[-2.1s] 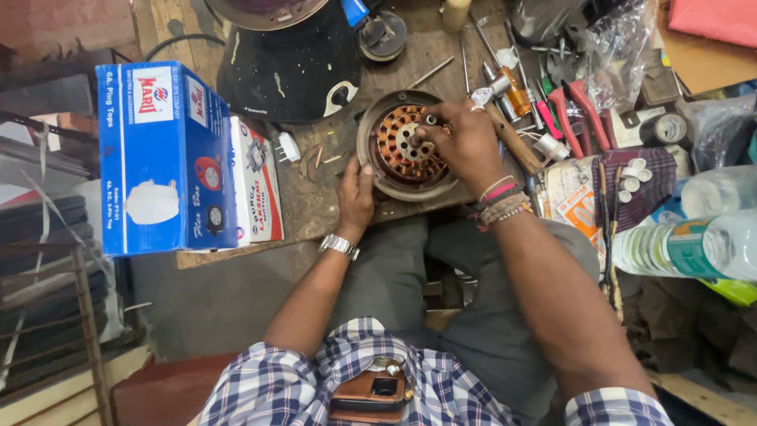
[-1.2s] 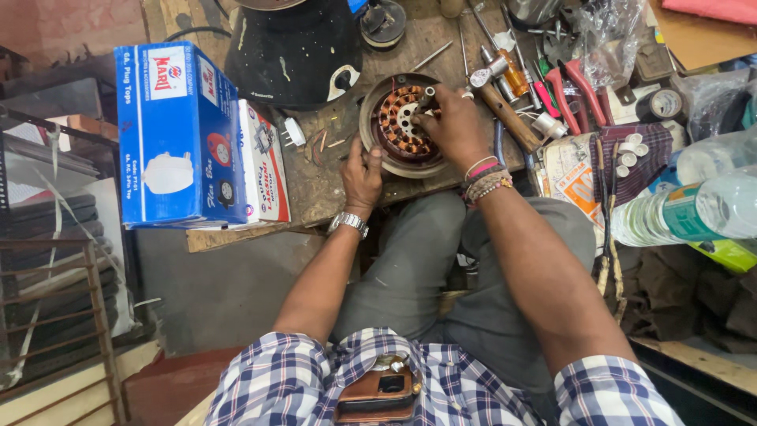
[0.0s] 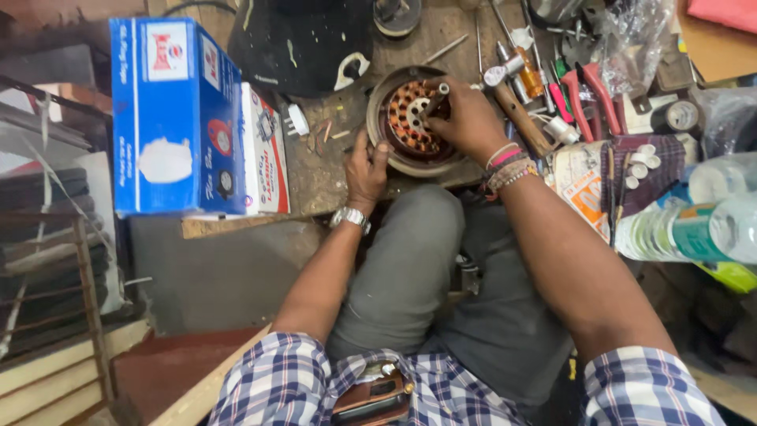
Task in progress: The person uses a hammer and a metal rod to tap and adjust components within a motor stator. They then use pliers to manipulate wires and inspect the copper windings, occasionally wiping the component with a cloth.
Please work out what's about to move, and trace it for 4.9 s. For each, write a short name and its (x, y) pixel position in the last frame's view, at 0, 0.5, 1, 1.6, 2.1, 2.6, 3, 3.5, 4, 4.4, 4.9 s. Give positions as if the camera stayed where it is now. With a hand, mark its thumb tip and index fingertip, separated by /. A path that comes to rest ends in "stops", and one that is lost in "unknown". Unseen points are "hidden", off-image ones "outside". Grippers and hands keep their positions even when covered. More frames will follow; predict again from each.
copper-wound motor stator in round metal housing: (412, 120) (424, 116) (424, 112) (418, 115) (419, 121) (418, 120) (421, 112) (428, 116) (426, 114) (427, 110) (413, 99)
ball-peen hammer with wooden handle: (516, 110) (516, 110) (516, 110) (516, 110) (516, 110) (516, 110) (505, 89) (529, 49) (529, 125) (513, 124) (517, 132)
left hand: (386, 142)/(373, 126) (393, 140)/(375, 124) (393, 137)/(376, 125) (384, 142)/(369, 125) (385, 146)/(371, 129) (380, 147)/(370, 129) (373, 83)/(372, 73) (471, 69)/(448, 107) (435, 70)/(434, 104) (428, 57)/(436, 95) (458, 64)/(449, 88)
right hand: (427, 123)/(429, 83) (443, 25)/outside outside (505, 52)/(510, 21) (497, 93)/(508, 84) (543, 72)/(548, 91) (506, 123)/(527, 103) (521, 82)/(542, 58) (508, 154)/(501, 171) (489, 153)/(492, 168) (499, 154)/(500, 169)

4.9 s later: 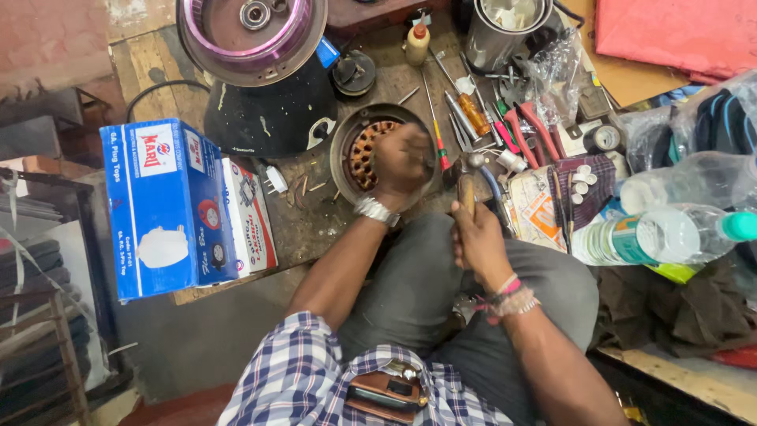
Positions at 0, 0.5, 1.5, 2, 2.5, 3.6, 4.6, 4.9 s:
copper-wound motor stator in round metal housing: (376, 156) (399, 165) (395, 167) (403, 160) (404, 169) (397, 167) (399, 164) (393, 166)
ball-peen hammer with wooden handle: (466, 189) (471, 179) (458, 172) (531, 136) (465, 173) (461, 168) (478, 151) (458, 178)
left hand: (411, 124)/(407, 140) (399, 118)/(408, 147) (393, 122)/(396, 152) (394, 128)/(402, 149) (385, 125)/(395, 147) (372, 116)/(386, 142) (381, 125)/(394, 143) (369, 112)/(387, 140)
right hand: (459, 193)/(461, 205) (453, 199)/(457, 202) (442, 190)/(455, 199) (492, 176)/(490, 167) (452, 196)/(461, 195) (449, 191)/(459, 190) (465, 176)/(473, 183) (452, 202)/(458, 204)

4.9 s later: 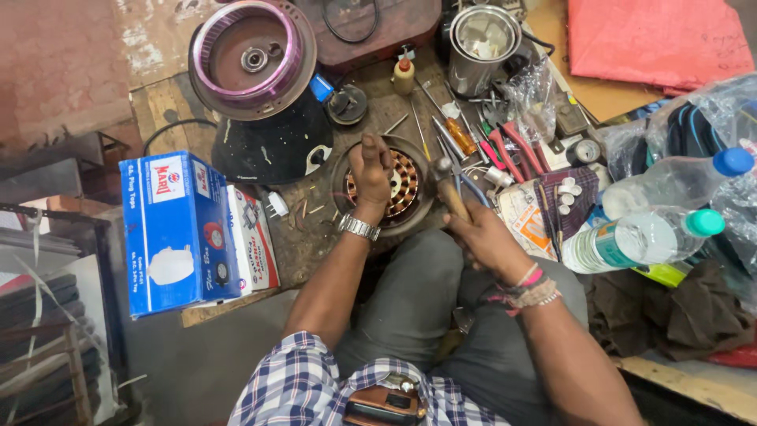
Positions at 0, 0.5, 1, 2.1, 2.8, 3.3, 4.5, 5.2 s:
ball-peen hammer with wooden handle: (450, 194) (445, 192) (450, 175) (452, 169) (455, 181) (454, 201) (467, 198) (465, 196)
left hand: (364, 137)/(383, 161) (365, 137)/(382, 162) (361, 137)/(381, 163) (368, 137)/(385, 162) (362, 128)/(382, 155) (388, 129)/(390, 156) (397, 147)/(399, 144) (386, 157)/(375, 152)
right hand: (444, 216)/(450, 218) (440, 211)/(446, 213) (443, 196)/(451, 200) (442, 191)/(454, 200) (444, 201)/(453, 208) (444, 213)/(459, 208) (470, 220)/(485, 202) (489, 190)/(492, 193)

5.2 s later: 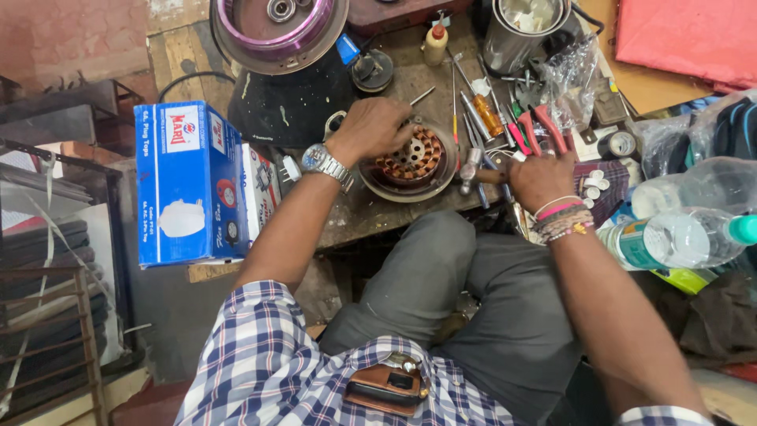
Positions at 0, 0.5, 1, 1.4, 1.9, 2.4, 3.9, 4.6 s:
ball-peen hammer with wooden handle: (491, 176) (490, 173) (487, 187) (486, 187) (479, 187) (476, 187) (502, 186) (502, 186)
crumpled clear plastic bag: (571, 83) (571, 83) (571, 83) (571, 83) (571, 83) (571, 83) (557, 61) (505, 79)
right hand: (517, 172)/(519, 176) (523, 179)/(524, 173) (518, 193)/(517, 183) (502, 183)/(509, 173) (476, 188)/(485, 175) (478, 190)/(483, 181) (539, 88)/(555, 78) (493, 105)/(504, 106)

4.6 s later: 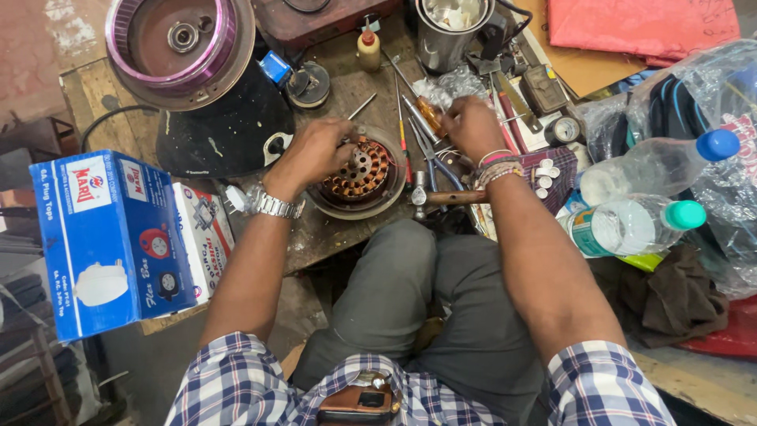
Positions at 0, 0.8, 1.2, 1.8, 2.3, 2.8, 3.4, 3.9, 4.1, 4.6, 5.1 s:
copper-wound motor stator in round metal housing: (356, 174) (359, 168) (357, 170) (353, 169) (354, 169) (357, 182) (350, 186) (353, 185) (355, 183) (356, 190) (361, 188)
crumpled clear plastic bag: (450, 90) (494, 76) stops
thin dark metal rod (punch): hidden hidden hidden hidden hidden hidden (509, 79) (466, 111) (449, 122) (418, 138) (395, 155)
left hand: (349, 149)/(352, 137) (353, 148)/(351, 135) (356, 148)/(351, 135) (359, 147)/(353, 137) (357, 148)/(351, 138) (359, 156)/(356, 146) (312, 105)/(306, 101) (347, 109)/(365, 121) (351, 98)/(364, 118) (359, 128)/(374, 145) (340, 152)/(378, 141)
right hand: (440, 118)/(452, 118) (538, 41)/(540, 44) (537, 37)/(537, 41) (527, 44)/(531, 45) (539, 49)/(544, 40) (548, 45)/(550, 45) (552, 44)/(568, 24) (475, 88)/(476, 75) (460, 98)/(458, 88) (426, 122)/(428, 109) (405, 140)/(408, 128)

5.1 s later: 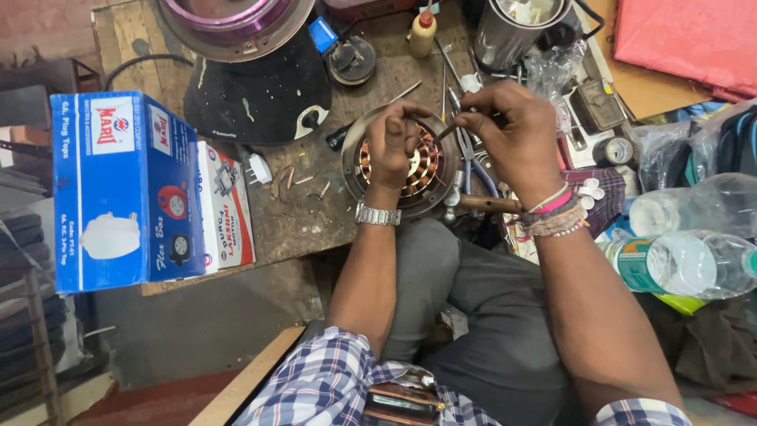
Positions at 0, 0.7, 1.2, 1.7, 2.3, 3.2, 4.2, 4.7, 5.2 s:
ball-peen hammer with wooden handle: (485, 204) (485, 204) (485, 204) (485, 204) (485, 201) (510, 182) (451, 173) (458, 170) (459, 172)
thin dark metal rod (punch): (447, 131) (424, 132) (417, 132) (417, 132) (416, 141) (405, 138) (413, 144) stops
left hand: (390, 118)/(426, 115) (394, 117)/(429, 110) (392, 112)/(428, 104) (394, 112)/(429, 107) (390, 110)/(426, 110) (357, 97)/(410, 100) (372, 101)/(422, 107) (374, 106)/(422, 103) (363, 104)/(417, 102)
right hand: (461, 117)/(467, 103) (430, 146)/(432, 130) (427, 137)/(430, 121) (435, 137)/(428, 124) (507, 202)/(513, 188) (525, 215)/(542, 192) (462, 218)/(475, 167) (465, 217)/(477, 170) (460, 218)/(469, 173)

